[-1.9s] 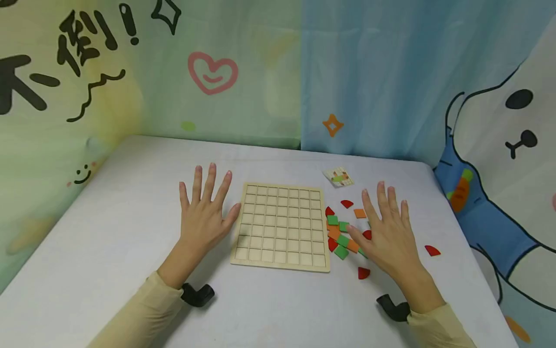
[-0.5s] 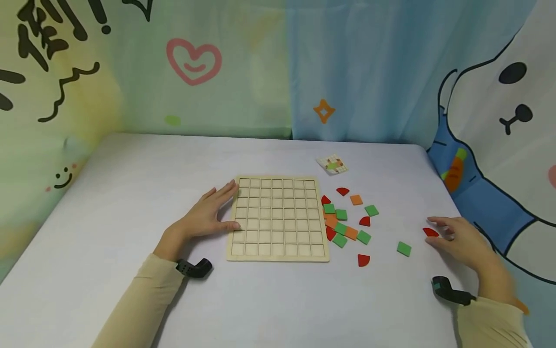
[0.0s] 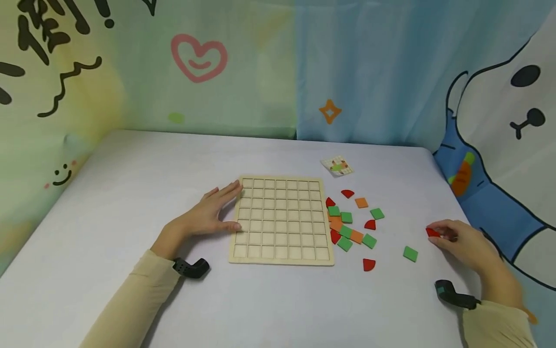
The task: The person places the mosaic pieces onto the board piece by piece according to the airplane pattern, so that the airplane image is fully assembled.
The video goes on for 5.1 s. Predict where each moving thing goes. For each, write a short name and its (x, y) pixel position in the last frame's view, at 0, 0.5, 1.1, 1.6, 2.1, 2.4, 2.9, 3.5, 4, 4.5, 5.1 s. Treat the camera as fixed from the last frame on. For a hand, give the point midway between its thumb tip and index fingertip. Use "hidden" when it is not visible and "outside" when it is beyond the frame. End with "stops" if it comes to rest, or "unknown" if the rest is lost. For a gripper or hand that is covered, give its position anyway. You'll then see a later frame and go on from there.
red quarter-circle tile: (433, 232) (424, 223) (422, 222) (422, 219) (422, 219) (423, 221) (423, 220) (423, 219) (422, 217) (421, 217) (417, 215)
right hand: (428, 231) (420, 223) (420, 222) (421, 220) (421, 218) (421, 221) (419, 222) (421, 220) (419, 217) (418, 218) (415, 213)

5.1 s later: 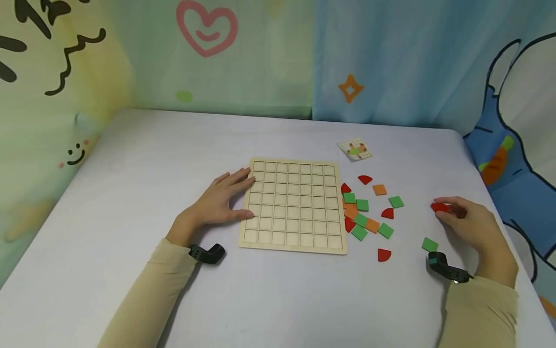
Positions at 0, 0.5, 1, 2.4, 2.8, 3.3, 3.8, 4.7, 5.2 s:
red quarter-circle tile: (440, 207) (431, 198) (402, 185) (331, 190) stops
right hand: (438, 204) (429, 197) (401, 186) (339, 189) stops

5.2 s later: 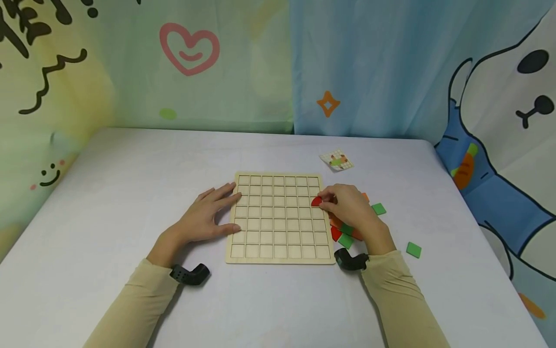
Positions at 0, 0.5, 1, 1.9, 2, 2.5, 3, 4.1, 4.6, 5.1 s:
right hand: (325, 201) (325, 202) (321, 204) (320, 199) (321, 198) (326, 200) (324, 202) (367, 206) (380, 204) (381, 208)

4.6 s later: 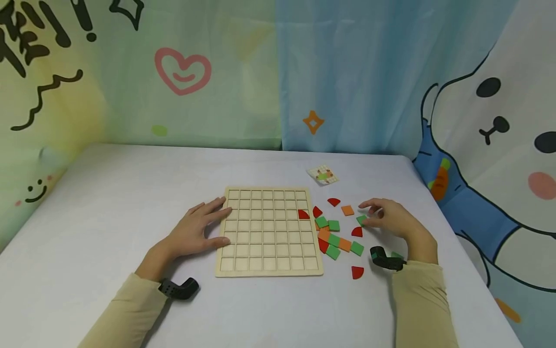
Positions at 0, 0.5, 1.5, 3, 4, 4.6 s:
orange square tile: (347, 210) (347, 210) (349, 211) (348, 206) (316, 214) (307, 224)
right hand: (364, 214) (365, 218) (354, 213) (353, 206) (323, 215) (314, 223)

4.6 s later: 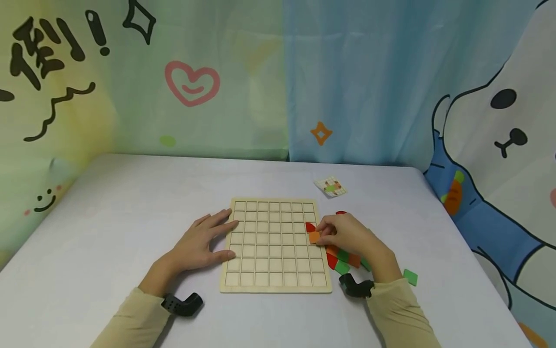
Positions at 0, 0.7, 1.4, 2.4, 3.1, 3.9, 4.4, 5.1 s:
red quarter-circle tile: (325, 224) (325, 224) (325, 224) (325, 224) (325, 223) (329, 225) (341, 214) (324, 230)
right hand: (322, 236) (321, 239) (320, 239) (326, 229) (327, 222) (333, 226) (339, 217) (328, 230)

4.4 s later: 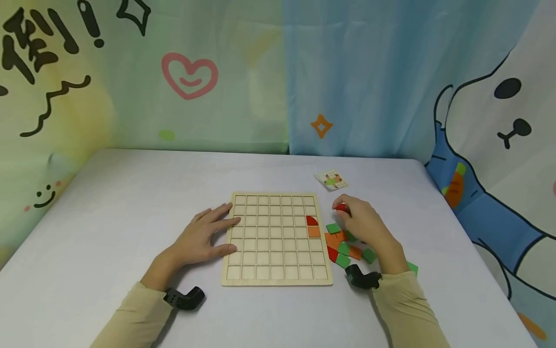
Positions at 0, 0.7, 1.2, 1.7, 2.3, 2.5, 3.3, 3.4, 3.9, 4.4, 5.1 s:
red quarter-circle tile: (341, 208) (324, 224) (320, 237) (319, 242) (315, 242) stops
right hand: (339, 210) (328, 224) (328, 232) (327, 237) (323, 239) (323, 240) (319, 230) (318, 230) (319, 230) (318, 230) (323, 225)

